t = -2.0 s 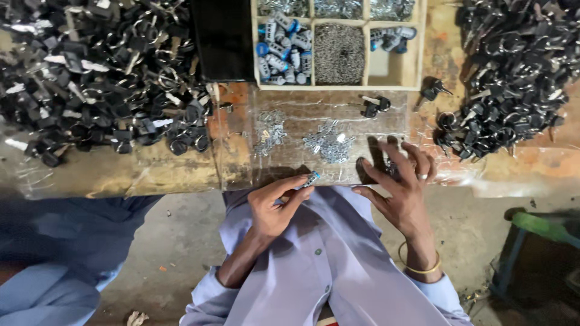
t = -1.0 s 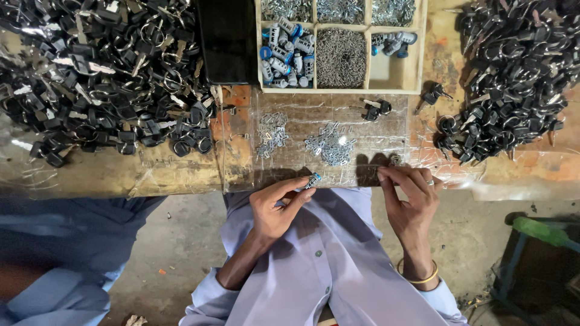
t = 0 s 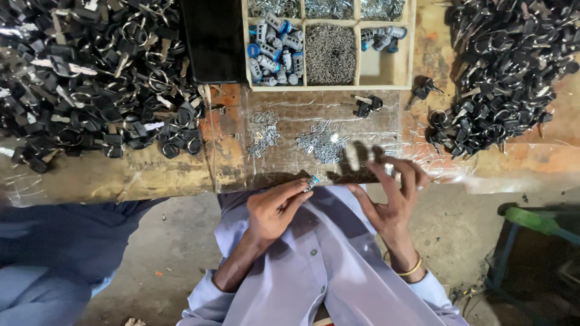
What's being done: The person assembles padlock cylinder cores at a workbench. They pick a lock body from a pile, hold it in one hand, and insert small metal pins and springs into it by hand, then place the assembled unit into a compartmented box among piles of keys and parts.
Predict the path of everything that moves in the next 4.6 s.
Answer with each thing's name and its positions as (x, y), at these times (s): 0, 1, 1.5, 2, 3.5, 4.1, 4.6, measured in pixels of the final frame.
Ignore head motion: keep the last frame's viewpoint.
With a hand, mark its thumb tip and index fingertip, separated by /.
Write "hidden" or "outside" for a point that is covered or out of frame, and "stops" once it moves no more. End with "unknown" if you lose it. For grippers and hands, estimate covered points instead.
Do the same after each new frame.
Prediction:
black-headed keys on a ring: (367, 106) (367, 106) (367, 106) (367, 106) (367, 106) (369, 108) (397, 130)
left hand: (306, 193)/(302, 182) (299, 192)/(302, 180) (313, 198)/(310, 187) (301, 192)/(298, 180) (305, 195)/(305, 187) (310, 189)/(306, 174) (306, 184)/(305, 170)
right hand: (350, 188)/(364, 169) (314, 190)/(319, 180) (372, 182)/(376, 175) (357, 188)/(367, 174) (318, 194)/(324, 177) (359, 118)/(368, 100) (398, 135)/(412, 128)

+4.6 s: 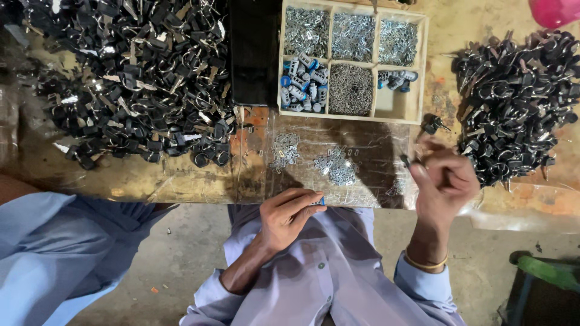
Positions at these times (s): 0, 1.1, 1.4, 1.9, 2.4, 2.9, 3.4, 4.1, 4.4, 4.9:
blue-capped lock cylinder: (319, 201) (336, 195) hidden hidden hidden hidden hidden hidden hidden hidden
black-headed keys on a ring: (408, 162) (355, 190) outside hidden hidden hidden hidden hidden hidden hidden
black-headed keys on a ring: (432, 124) (432, 124) (432, 124) (432, 124) (450, 134) (443, 151) (398, 143) (388, 141) stops
blue-capped lock cylinder: hidden hidden hidden hidden hidden hidden (398, 85) (347, 103) (344, 93) (344, 92)
left hand: (319, 206)/(319, 192) (329, 206)/(321, 192) (329, 201)/(319, 187) (321, 205)/(317, 189) (320, 147)/(319, 135) (376, 88)/(391, 81) (390, 89)/(386, 80) (345, 105)/(349, 89) (339, 100)/(340, 84) (338, 105)/(340, 85)
right hand: (408, 167)/(421, 162) (354, 196)/(343, 187) outside (432, 127)/(430, 106) (440, 139)/(452, 121) (418, 144)/(430, 130) (389, 139)/(395, 131) (392, 138)/(392, 127) (353, 106)/(357, 92) (362, 89)/(365, 80)

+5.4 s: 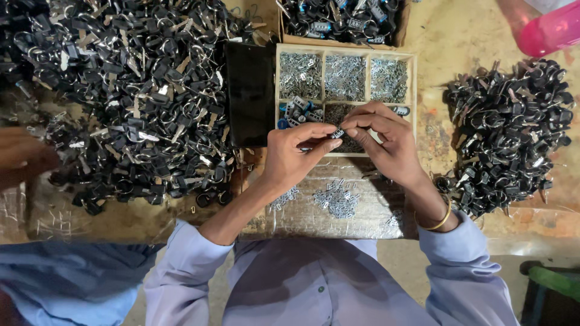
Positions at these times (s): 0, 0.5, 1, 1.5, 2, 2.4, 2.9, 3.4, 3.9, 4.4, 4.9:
right hand: (349, 132)/(347, 123) (349, 133)/(344, 124) (354, 127)/(357, 119) (348, 131)/(345, 123) (345, 134)/(343, 124) (348, 132)/(347, 124) (344, 138)/(340, 128) (351, 132)/(353, 123) (348, 130)/(343, 124) (344, 133)/(341, 124) (353, 129)/(356, 105)

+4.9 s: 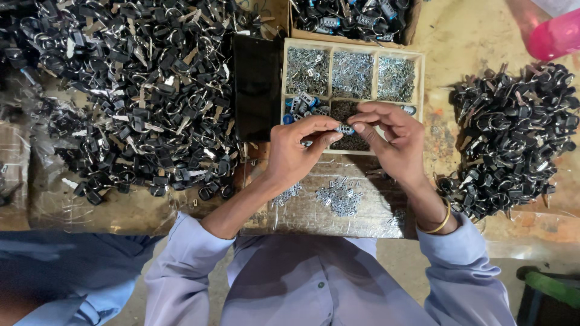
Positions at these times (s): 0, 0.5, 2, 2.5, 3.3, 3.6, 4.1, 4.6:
right hand: (357, 126)/(361, 103) (355, 128)/(371, 98) (353, 133)/(366, 102) (353, 133)/(362, 104) (352, 141)/(362, 135) (354, 132)/(364, 116) (366, 122)/(388, 109) (360, 125)/(363, 115)

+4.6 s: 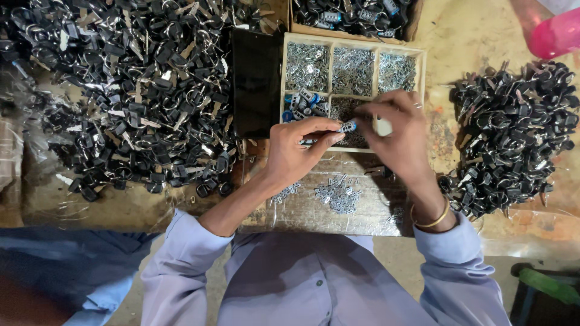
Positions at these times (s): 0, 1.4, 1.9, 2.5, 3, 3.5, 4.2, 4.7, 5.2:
black-headed keys on a ring: (385, 172) (385, 172) (385, 172) (385, 172) (385, 172) (385, 172) (385, 172) (377, 182) (382, 174)
blue-capped lock cylinder: (347, 127) (346, 128) (344, 129) (344, 129) (347, 129) (345, 129) (343, 125) (316, 196) (317, 240)
left hand: (338, 136)/(338, 124) (338, 136)/(338, 124) (338, 136)/(340, 125) (337, 137)/(339, 125) (336, 137)/(338, 126) (335, 137)/(338, 126) (337, 134)/(337, 124) (308, 204)/(304, 197) (312, 247)/(307, 235)
right hand: (360, 123)/(363, 112) (357, 126)/(350, 119) (355, 132)/(351, 121) (357, 133)/(354, 122) (361, 128)/(361, 121) (358, 126)/(352, 122) (397, 160)/(402, 149) (380, 191)/(388, 175) (349, 225)/(358, 211)

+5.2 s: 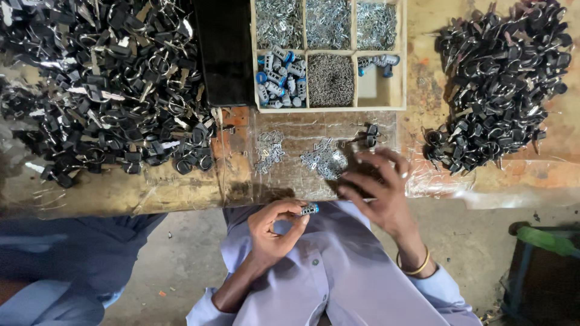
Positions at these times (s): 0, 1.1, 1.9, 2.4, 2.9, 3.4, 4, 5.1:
blue-capped lock cylinder: (309, 209) (305, 194) (285, 195) (305, 195) (308, 196) (311, 202) (308, 202) (314, 198)
left hand: (304, 216)/(299, 205) (301, 204)/(297, 191) (283, 205)/(276, 196) (303, 205)/(296, 193) (303, 207)/(300, 196) (306, 212)/(302, 202) (303, 213)/(298, 199) (308, 210)/(305, 199)
right hand: (341, 191)/(348, 176) (316, 198)/(322, 190) (311, 207)/(313, 198) (327, 193)/(326, 186) (314, 202)/(321, 192) (371, 183)/(381, 174) (353, 210)/(374, 177) (323, 207)/(332, 198)

